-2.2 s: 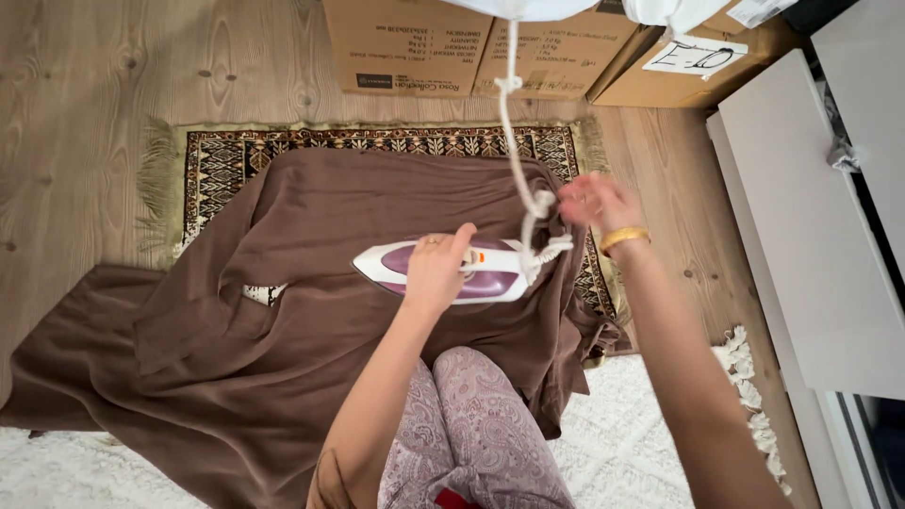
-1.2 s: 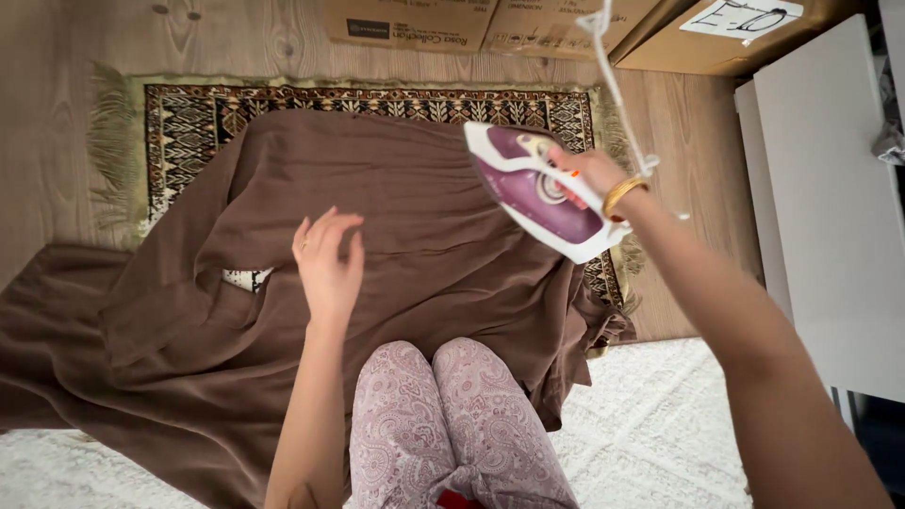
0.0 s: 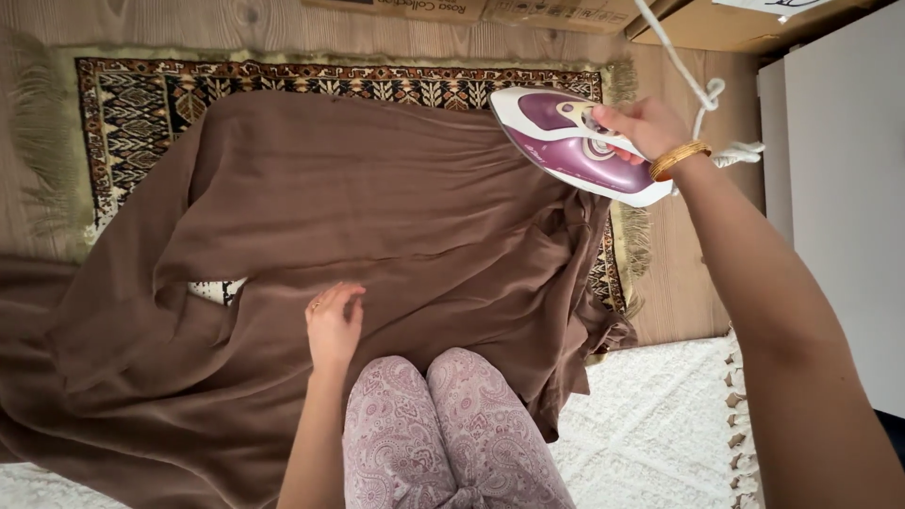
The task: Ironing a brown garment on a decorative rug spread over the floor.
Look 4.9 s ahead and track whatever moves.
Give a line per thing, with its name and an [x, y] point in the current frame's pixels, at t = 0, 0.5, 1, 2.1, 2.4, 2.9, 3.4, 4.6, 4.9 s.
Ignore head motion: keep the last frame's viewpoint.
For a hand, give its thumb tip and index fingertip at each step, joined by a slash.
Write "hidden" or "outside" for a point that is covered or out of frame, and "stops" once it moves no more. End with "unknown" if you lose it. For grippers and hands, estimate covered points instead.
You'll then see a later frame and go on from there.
purple and white steam iron: [580, 147] [523, 153] [503, 148] [489, 171] [491, 147] [532, 127] [489, 173] [444, 157] [432, 176]
brown garment: [283, 290] [283, 290] [394, 254] [312, 278] [312, 278] [312, 278] [312, 278] [312, 278] [306, 300]
left hand: [356, 301]/[358, 291] [352, 175]/[354, 160] [409, 115]/[404, 100] [292, 233]/[236, 190] [262, 259]/[177, 221] [281, 235]/[218, 188] [280, 216]/[232, 168] [215, 198]/[158, 169] [169, 197]/[147, 194]
right hand: [594, 107]/[611, 145] [536, 169]/[555, 158] [513, 181]/[527, 164] [495, 192]/[504, 176] [495, 141]/[508, 132] [533, 118]/[560, 126] [489, 196]/[509, 172] [444, 151]/[464, 146] [438, 190]/[446, 172]

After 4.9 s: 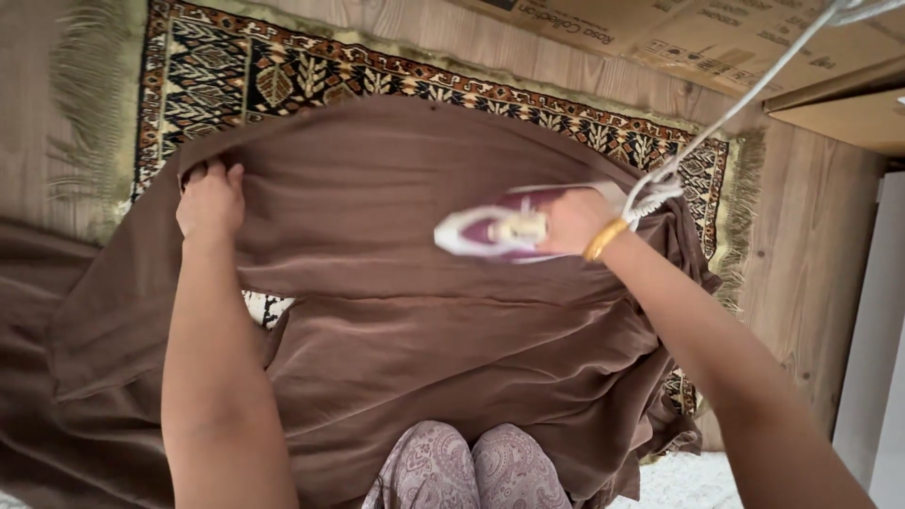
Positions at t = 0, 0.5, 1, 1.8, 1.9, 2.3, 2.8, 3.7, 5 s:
purple and white steam iron: [526, 226] [494, 186] [456, 207] [430, 196] [425, 193] [375, 148] [414, 174] [446, 217] [544, 236]
brown garment: [353, 311] [329, 303] [335, 299] [344, 295] [347, 293] [339, 285] stops
left hand: [241, 169]/[216, 157] [151, 102]/[122, 81] [292, 216]/[270, 147] [291, 110]/[286, 94] [272, 105]/[273, 96] [241, 132]/[233, 110] [248, 234]/[168, 152] [242, 245]/[168, 148] [315, 246]/[292, 165]
right hand: [531, 245]/[541, 224] [498, 177]/[520, 171] [458, 203]/[477, 190] [437, 208]/[453, 194] [423, 200]/[445, 186] [372, 137]/[401, 135] [418, 172]/[436, 159] [449, 217]/[466, 206] [557, 260]/[557, 242]

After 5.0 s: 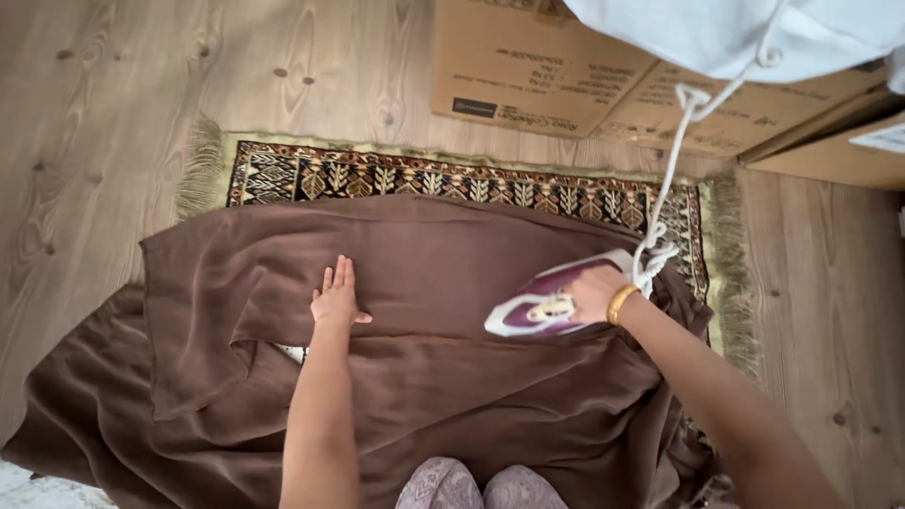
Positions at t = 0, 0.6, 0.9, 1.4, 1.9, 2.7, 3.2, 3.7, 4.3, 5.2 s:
purple and white steam iron: [557, 298] [586, 302] [597, 286] [603, 297] [524, 303] [447, 246] [571, 224] [513, 157] [461, 119] [496, 138]
left hand: [364, 326]/[348, 262] [433, 342]/[426, 282] [427, 353]/[407, 288] [378, 368]/[301, 359] [382, 374]/[304, 364] stops
right hand: [571, 318]/[570, 302] [596, 317]/[598, 302] [595, 293]/[608, 291] [613, 322]/[609, 306] [526, 323]/[535, 308] [456, 237]/[474, 231] [587, 220]/[601, 206] [550, 179]/[558, 149] [494, 151]/[500, 132] [508, 171]/[525, 164]

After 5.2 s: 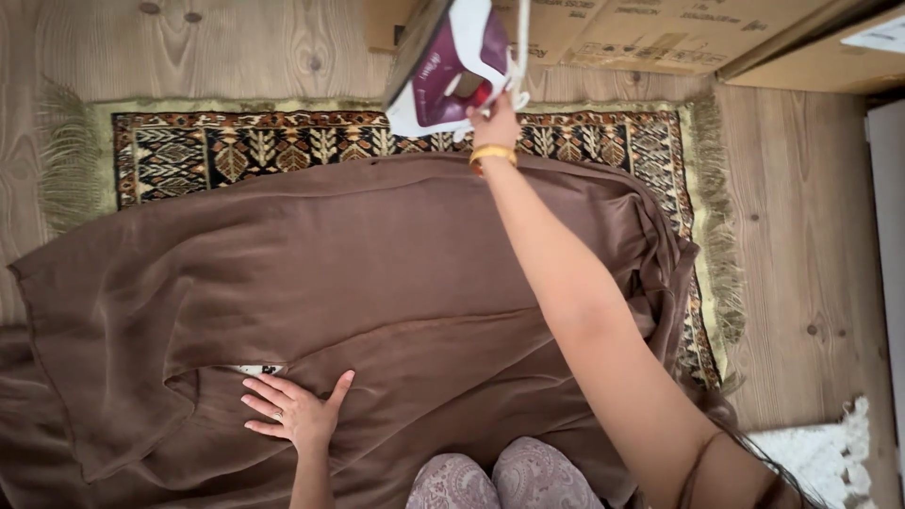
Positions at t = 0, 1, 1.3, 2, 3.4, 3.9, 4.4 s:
purple and white steam iron: [450, 68] [450, 108] stops
brown garment: [361, 339] [352, 359] [349, 378] [367, 368] [357, 372] [332, 376] [388, 373]
left hand: [352, 376]/[256, 377] [319, 440]/[329, 427] [327, 471]/[322, 458] [346, 262]/[339, 241] [467, 433]/[473, 397] [455, 304]/[442, 264] [451, 308]/[409, 242]
right hand: [468, 109]/[488, 97] [629, 372]/[619, 367] [615, 405]/[608, 400] [674, 219]/[674, 220] [651, 396]/[634, 379] [592, 262]/[620, 235] [593, 285]/[629, 223]

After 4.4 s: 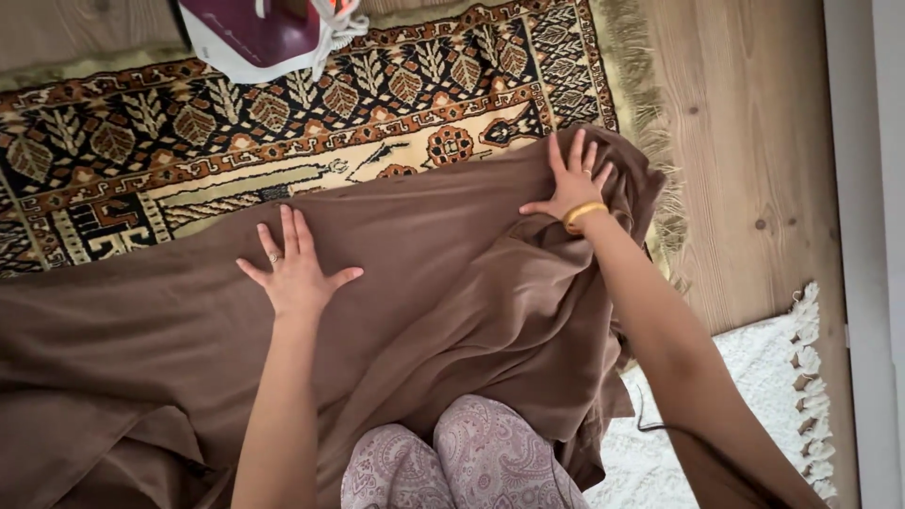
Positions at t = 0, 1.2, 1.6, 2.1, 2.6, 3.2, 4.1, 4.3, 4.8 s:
brown garment: [332, 339] [338, 341] [337, 333] [330, 323] [327, 323] [327, 324] [240, 373] stops
left hand: [362, 275]/[292, 209] [361, 256]/[290, 208] [358, 252]/[284, 205] [347, 251]/[260, 196] [312, 250]/[205, 217] [302, 254]/[186, 224] [441, 358]/[411, 312] [370, 346]/[345, 315] [337, 244]/[305, 211]
right hand: [520, 215]/[551, 137] [569, 228]/[571, 206] [559, 248]/[595, 172] [550, 226]/[583, 133] [546, 199]/[602, 110] [557, 219]/[570, 122] [302, 45]/outside [271, 46]/outside outside

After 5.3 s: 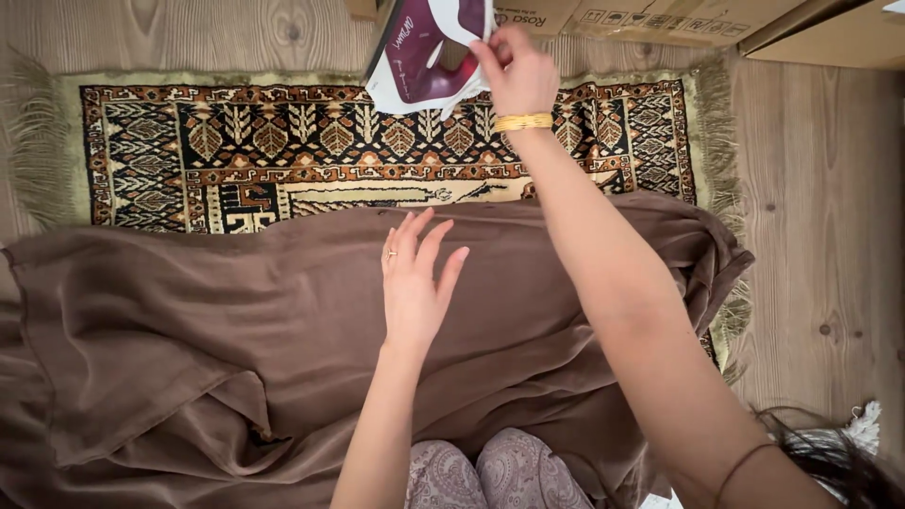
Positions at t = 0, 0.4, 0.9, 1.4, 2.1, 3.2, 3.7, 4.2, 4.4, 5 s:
purple and white steam iron: [430, 54] [435, 57] [443, 69] [585, 210] [650, 246] [601, 242] [606, 232] [588, 225] [570, 226] [515, 236]
left hand: [465, 251]/[448, 222] [464, 251]/[446, 222] [431, 275]/[415, 251] [409, 315]/[397, 294] [496, 344]/[481, 314] [393, 277]/[366, 231] [390, 284]/[330, 225] [393, 292]/[323, 226] [394, 294]/[323, 228] [388, 300]/[319, 233]
right hand: [472, 41]/[495, 44] [526, 7]/[516, 6] [481, 68]/[499, 19] [607, 192]/[616, 171] [660, 267]/[662, 242] [597, 267]/[610, 233] [603, 235]/[627, 209] [588, 243]/[604, 213] [571, 237]/[590, 207] [509, 255]/[527, 224]

